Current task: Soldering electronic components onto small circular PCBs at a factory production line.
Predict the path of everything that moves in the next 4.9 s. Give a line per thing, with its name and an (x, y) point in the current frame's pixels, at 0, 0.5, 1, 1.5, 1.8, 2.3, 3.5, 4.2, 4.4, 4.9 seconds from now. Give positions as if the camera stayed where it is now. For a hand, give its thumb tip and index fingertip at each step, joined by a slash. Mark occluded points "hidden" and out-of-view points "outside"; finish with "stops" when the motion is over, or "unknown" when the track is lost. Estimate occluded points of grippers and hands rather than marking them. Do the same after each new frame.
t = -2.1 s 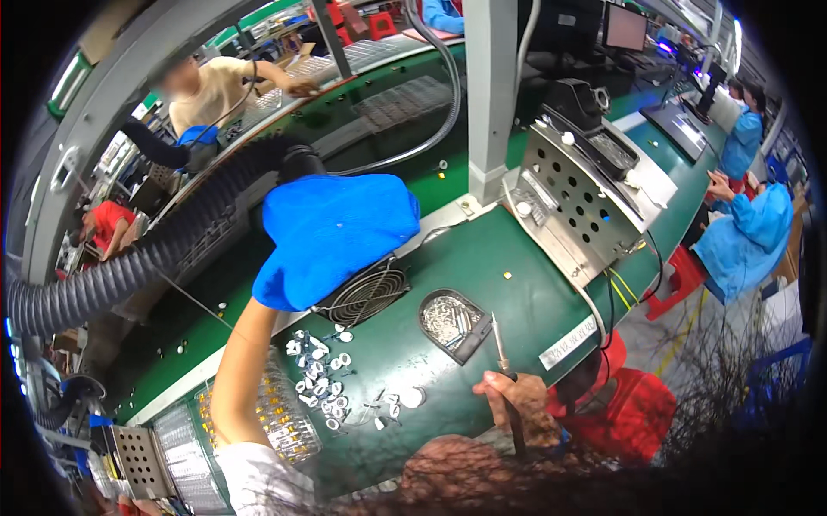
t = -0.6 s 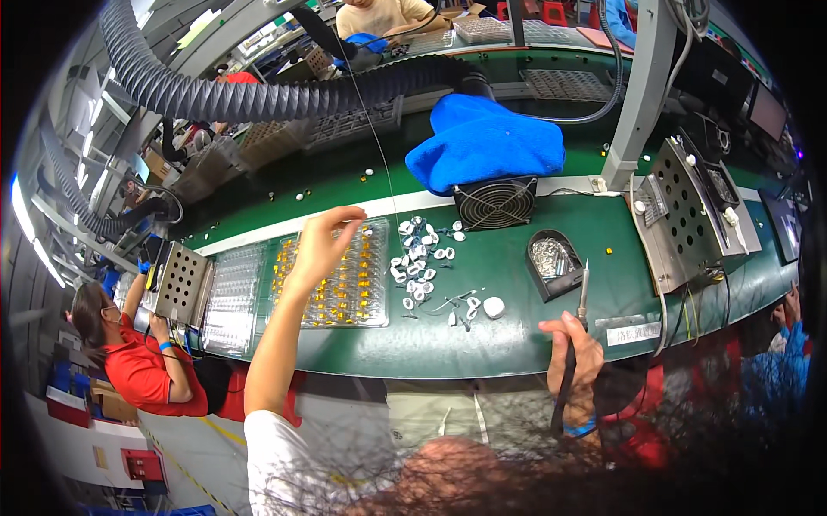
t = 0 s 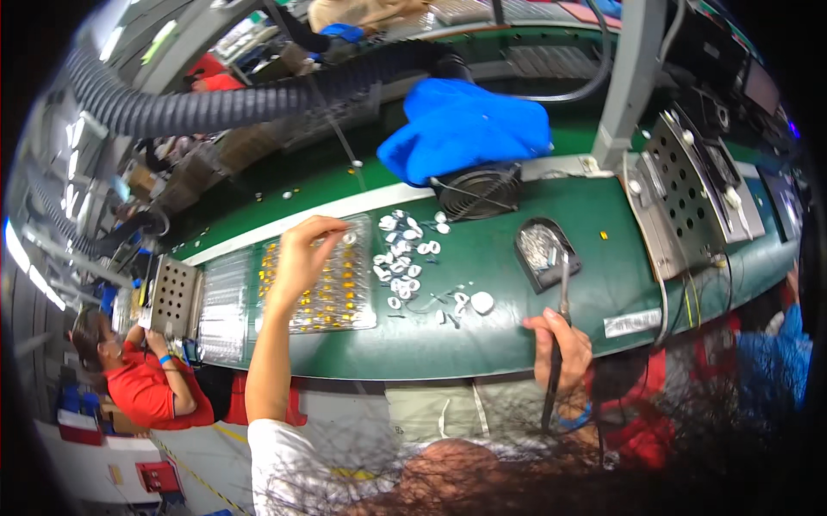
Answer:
soldering iron: (562, 322) (542, 321) (519, 318) (532, 313) (533, 314) (538, 352) (520, 358) (531, 360) (523, 359) (520, 358)
white earbud shell with circuit board: (349, 239) (483, 301) stops
left hand: (337, 237)/(345, 227) (463, 311)/(481, 303) (465, 297)/(469, 281) (303, 278)/(307, 266) (307, 276)/(309, 266) (453, 291)/(462, 277) unknown
right hand: (538, 330)/(546, 309) (513, 328)/(517, 307) (503, 325)/(493, 315) (503, 322)/(503, 304) (504, 324)/(506, 306) (519, 380)/(539, 329) (507, 365)/(523, 346) (516, 366)/(537, 346) (510, 365)/(528, 348) (507, 367)/(524, 346)

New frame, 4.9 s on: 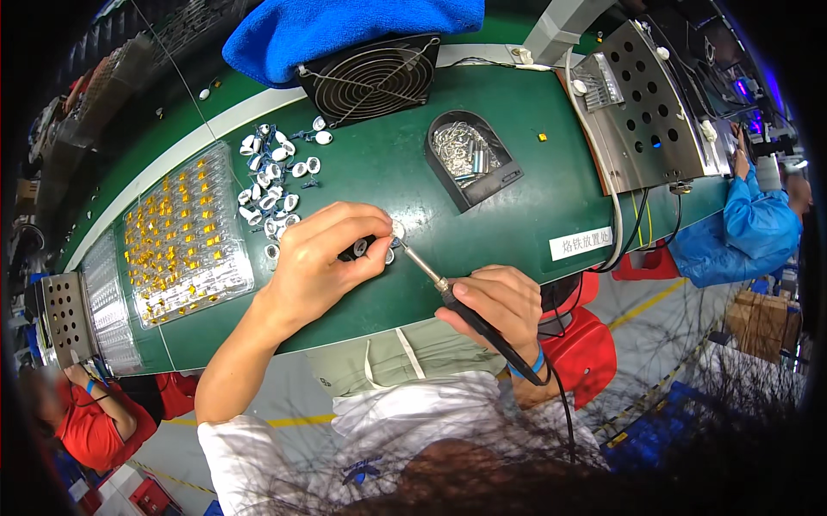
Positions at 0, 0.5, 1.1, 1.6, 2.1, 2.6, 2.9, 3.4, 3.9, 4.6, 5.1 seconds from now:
soldering iron: (452, 298) (452, 299) (458, 300) (456, 296) (454, 297) (453, 298) (458, 297) (510, 234) (526, 218) (514, 225) (506, 237)
white earbud shell with circuit board: (397, 233) (397, 233) (397, 233) (397, 233) (397, 233) (397, 233) (397, 233) (384, 248) hidden hidden hidden
small yellow battery: hidden hidden hidden (384, 238) (384, 239) (376, 244) (372, 247) (364, 253) hidden hidden hidden
left hand: (379, 241)/(383, 230) (381, 242)/(385, 228) (378, 243)/(384, 232) (378, 246)/(393, 201) (379, 247)/(396, 206) unknown
right hand: (436, 309)/(457, 285) (437, 310)/(456, 285) (440, 311)/(462, 283) (441, 309)/(461, 283) (438, 310)/(458, 282) (437, 311)/(457, 283) (439, 312)/(463, 279) (489, 231)/(502, 194) (500, 235)/(512, 200) (487, 240)/(500, 209) (477, 256)/(494, 218)

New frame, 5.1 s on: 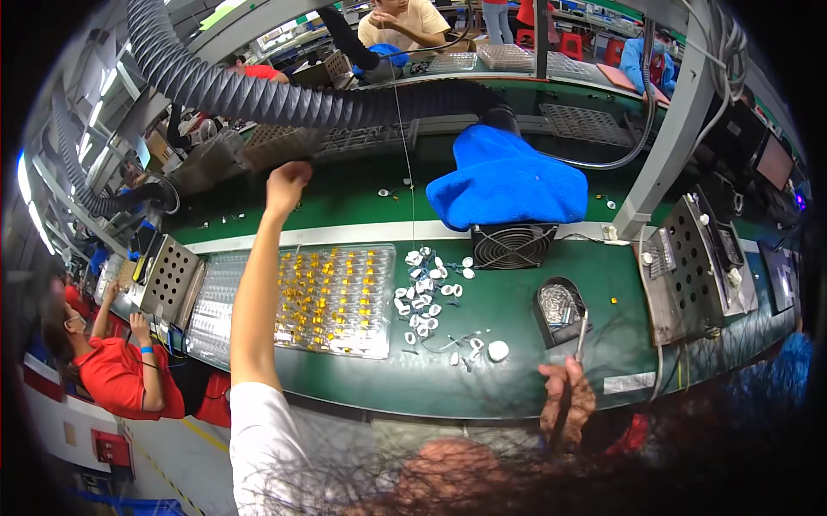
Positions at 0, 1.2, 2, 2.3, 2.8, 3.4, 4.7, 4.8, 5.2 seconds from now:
soldering iron: (574, 370) (558, 370) (528, 366) (525, 370) (570, 360) (523, 405) (543, 395) (539, 390) (542, 384)
white earbud shell with circuit board: hidden (458, 305) (502, 351) stops
thin metal pick: (463, 339) (463, 339) hidden hidden (462, 334) (484, 343) (477, 334) stops
left hand: (302, 177)/(308, 168) (452, 308)/(464, 298) (473, 359)/(492, 348) (472, 369)/(487, 358) (444, 344)/(451, 334) (476, 359)/(485, 349) (444, 339)/(455, 327) (389, 309)/(397, 299) (318, 266)/(324, 254)
right hand: (551, 382)/(569, 355) (531, 375)/(549, 354) (507, 375)/(512, 363) (506, 379)/(508, 367) (548, 371)/(564, 343) (512, 411)/(531, 394) (521, 404)/(544, 384) (518, 404)/(542, 380) (517, 398)/(542, 372)

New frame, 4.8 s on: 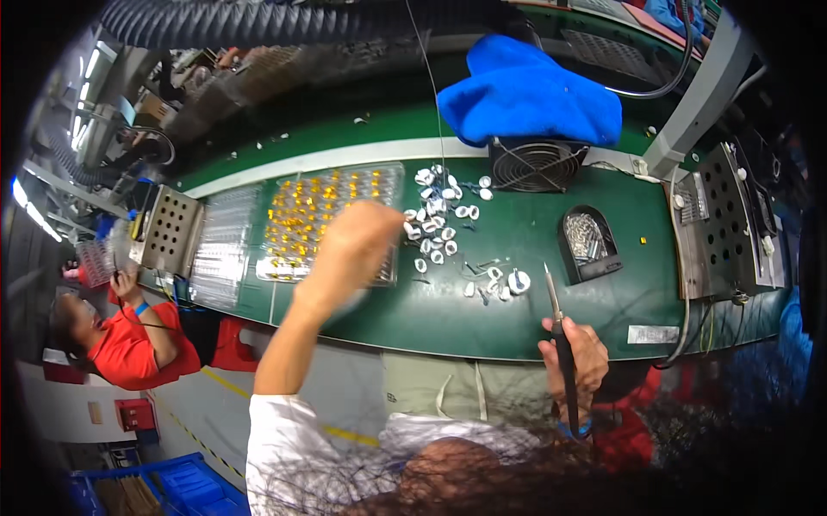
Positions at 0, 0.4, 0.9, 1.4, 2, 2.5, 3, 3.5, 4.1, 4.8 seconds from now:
soldering iron: (560, 330) (563, 324) (561, 322) (560, 340) (550, 353) (537, 347) stops
small yellow battery: hidden hidden hidden (431, 208) (514, 277) (516, 278) (518, 279) (518, 279) (512, 277) hidden
left hand: (394, 234)/(403, 222) (315, 192)/(321, 179) (321, 192)/(328, 179) (416, 217)/(423, 205) (504, 273)/(511, 265) (506, 279)/(512, 272) (507, 278)/(513, 272) (508, 280)/(513, 272) (504, 286)/(517, 269) unknown
right hand: (536, 344)/(564, 320) (535, 337)/(563, 310) (536, 338)/(563, 310) (535, 355)/(567, 320) (534, 358)/(559, 342) (518, 357)/(545, 338) (519, 357)/(546, 339) (519, 358)/(547, 339) (531, 356)/(558, 341) (527, 354)/(550, 337)

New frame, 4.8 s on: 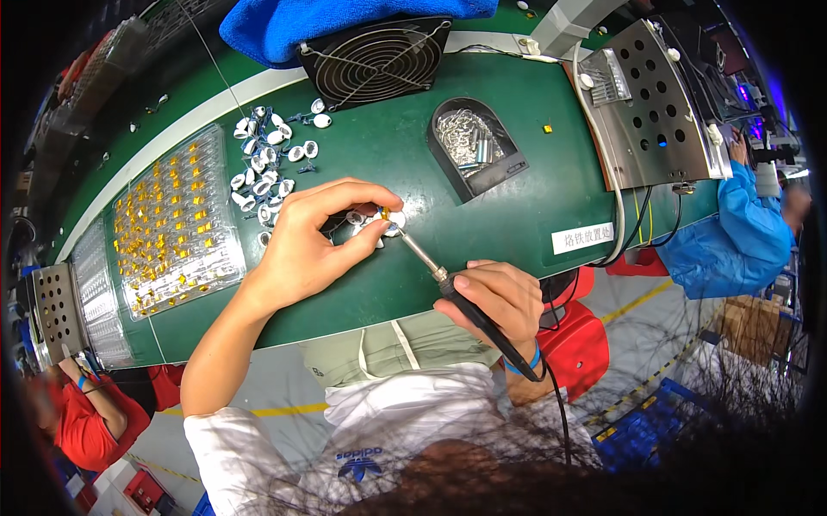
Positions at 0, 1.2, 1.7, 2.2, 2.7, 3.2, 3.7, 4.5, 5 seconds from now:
soldering iron: (451, 288) (455, 289) (452, 287) (448, 287) (449, 287) (486, 269) (494, 217) (498, 229) (476, 238)
white earbud shell with circuit board: (394, 223) (394, 223) (394, 223) (394, 223) (394, 223) (391, 223) (275, 220) hidden hidden
white earbud shell with circuit board: hidden hidden hidden hidden hidden hidden hidden (180, 96) (395, 220)
right hand: (435, 300)/(456, 278) (435, 306)/(459, 278) (434, 305)/(457, 276) (433, 300)/(456, 278) (432, 303)/(457, 278) (452, 287)/(487, 255) (458, 238)/(490, 199) (464, 243)/(494, 210) (443, 248)/(445, 242)

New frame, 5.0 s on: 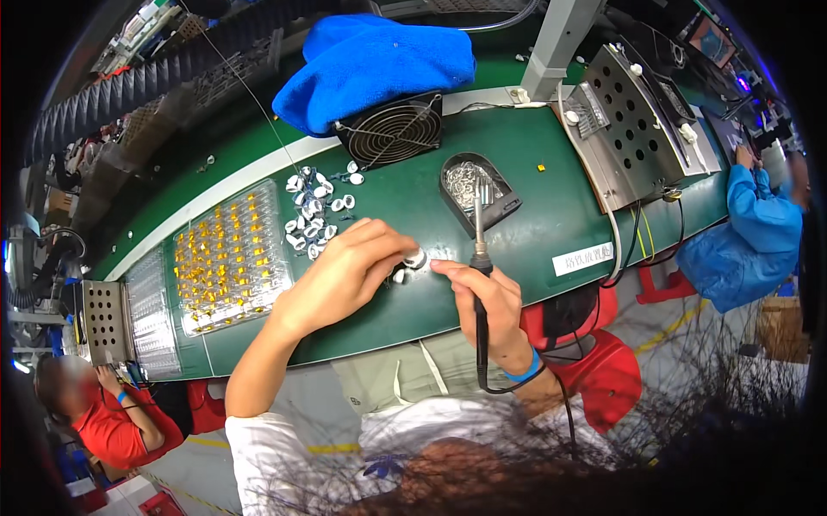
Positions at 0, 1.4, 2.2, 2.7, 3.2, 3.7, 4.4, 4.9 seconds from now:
soldering iron: (481, 267) (474, 283) (460, 317) (459, 314) (458, 315) (473, 313) (463, 312) (462, 313)
small yellow battery: hidden (342, 227) (408, 255) (410, 255) (411, 255) (411, 256) stops
left hand: (393, 262)/(409, 248) (326, 238)/(334, 225) (397, 263)/(402, 254) unknown
right hand: (456, 278)/(455, 271) (449, 305)/(461, 271) (449, 328)/(464, 304) (447, 326)/(460, 303) (447, 326)/(460, 302) (456, 329)/(478, 302) (452, 328)/(466, 303) (453, 327)/(464, 303)

